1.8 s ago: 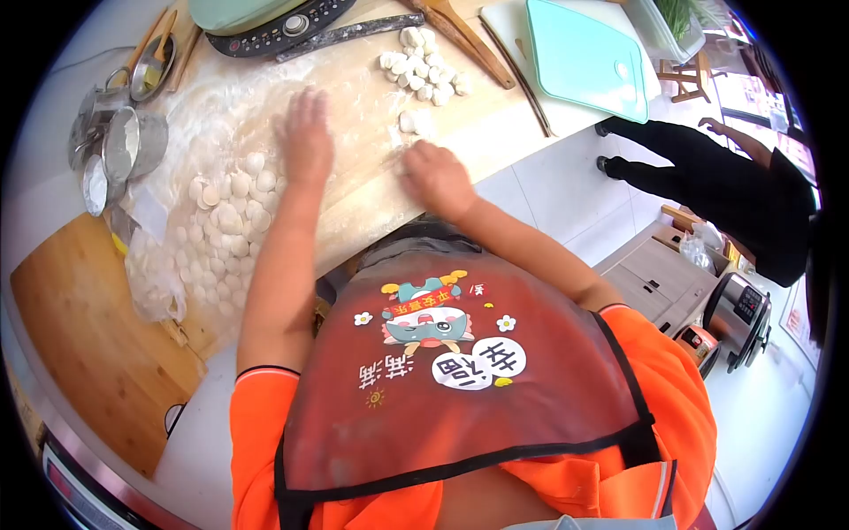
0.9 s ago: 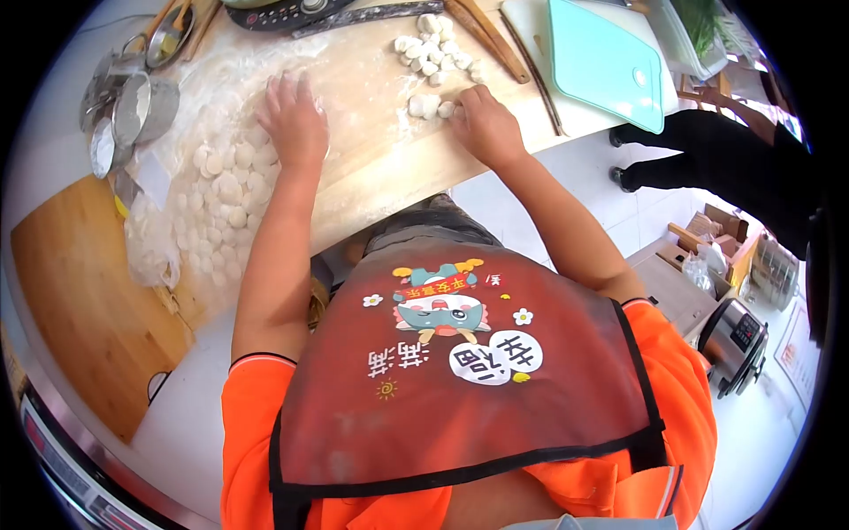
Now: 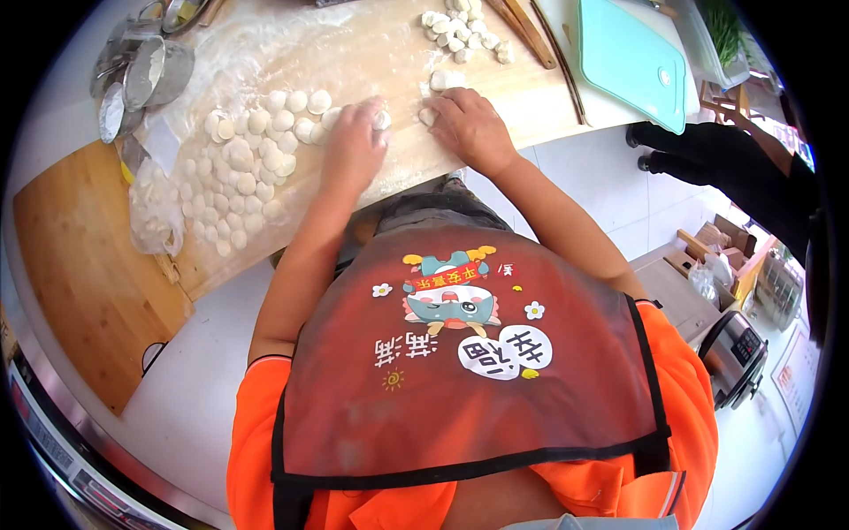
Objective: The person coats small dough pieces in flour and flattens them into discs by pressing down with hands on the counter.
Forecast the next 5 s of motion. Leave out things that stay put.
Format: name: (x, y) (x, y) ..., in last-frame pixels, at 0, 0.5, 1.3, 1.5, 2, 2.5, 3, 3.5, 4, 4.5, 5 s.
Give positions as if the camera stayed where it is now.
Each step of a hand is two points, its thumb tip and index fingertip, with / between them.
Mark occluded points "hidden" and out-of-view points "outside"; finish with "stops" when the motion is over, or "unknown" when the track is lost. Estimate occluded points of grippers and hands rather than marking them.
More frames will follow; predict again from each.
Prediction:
small white dough piece: (381, 119) (381, 130) (362, 123) (358, 121) (346, 117) (346, 117) hidden hidden hidden hidden hidden
small white dough piece: (427, 117) (420, 117) (408, 117) (392, 122) hidden hidden hidden (347, 112) (347, 112) hidden hidden
small white dough piece: (439, 81) (439, 81) (439, 81) (439, 81) (439, 81) (439, 81) (453, 66) (416, 71) (454, 84) hidden hidden
small white dough piece: (455, 81) (455, 81) (455, 81) (455, 81) (455, 81) (455, 81) (467, 68) (471, 74) (473, 80) hidden hidden
left hand: (380, 130)/(380, 107) (379, 137)/(381, 121) (392, 82)/(379, 48) (374, 80)/(360, 47) (426, 90)/(405, 52) (415, 88)/(392, 53) (388, 69)/(385, 37) (421, 71)/(424, 63) (460, 76)/(463, 72) (418, 118)/(422, 101) (420, 117)/(427, 104)
right hand: (437, 125)/(432, 107) (425, 128)/(421, 108) (408, 131)/(414, 115) (405, 123)/(411, 107) (458, 67)/(469, 53) (444, 111)/(447, 94) (451, 79)/(461, 64) (476, 69)/(466, 69) (477, 82)/(483, 73) (494, 89)/(501, 77) (521, 118)/(521, 111)

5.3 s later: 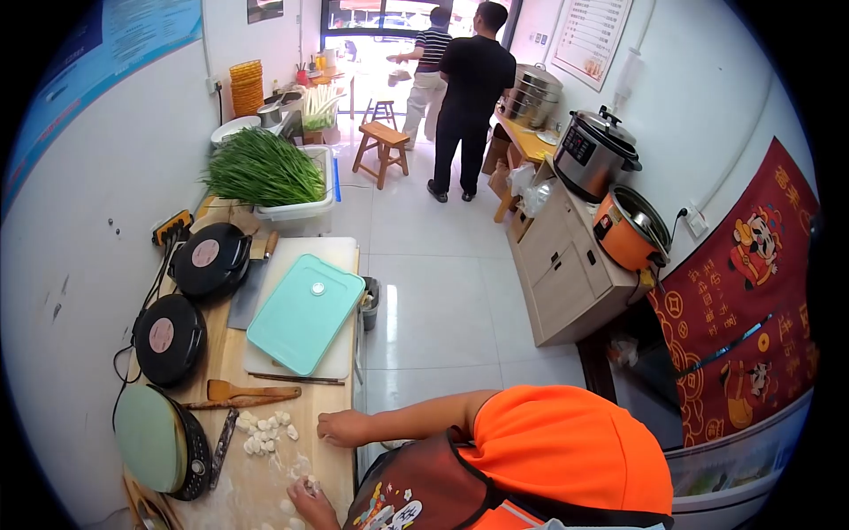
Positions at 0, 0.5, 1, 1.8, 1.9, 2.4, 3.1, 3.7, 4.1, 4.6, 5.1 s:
left hand: (313, 484)/(306, 479) (319, 491)/(312, 481) (318, 488)/(308, 482) (311, 484)/(306, 479) (315, 484)/(306, 479) (316, 483)/(306, 479) (316, 449)/(275, 451) (260, 472)/(238, 479) (278, 456)/(252, 457) (295, 470)/(261, 463) (295, 506)/(266, 500)
right hand: (328, 440)/(327, 437) (337, 441)/(336, 439) (340, 445)/(339, 441) (343, 446)/(342, 442) (343, 446)/(343, 442) (346, 444)/(346, 440) (336, 426)/(333, 423) (345, 447)/(344, 445) (356, 449)/(344, 445) (297, 436)/(294, 428) (303, 457)/(300, 449)

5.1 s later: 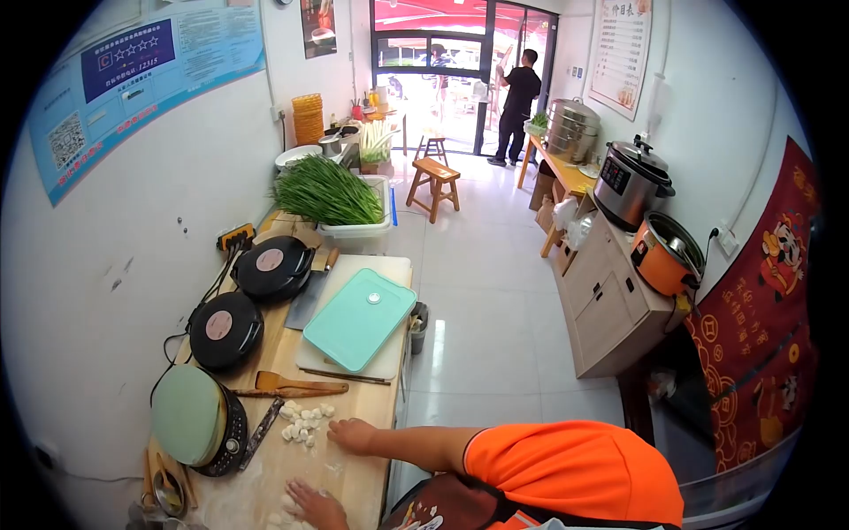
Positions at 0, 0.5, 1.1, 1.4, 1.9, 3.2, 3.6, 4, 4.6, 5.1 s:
left hand: (322, 493)/(294, 484) (337, 463)/(307, 461) (295, 475)/(276, 460) (296, 460)/(287, 450) (304, 468)/(306, 458) (317, 486)/(317, 488) (333, 493)/(325, 487) (319, 471)/(293, 469) (313, 474)/(289, 467) (328, 450)/(296, 457)
right hand: (340, 449)/(338, 441) (370, 456)/(368, 453) (304, 437)/(293, 424) (311, 438)/(296, 431) (320, 472)/(304, 462) (346, 460)/(339, 452) (348, 467)/(337, 456) (353, 471)/(337, 456) (347, 478)/(340, 475) (332, 445)/(318, 442)

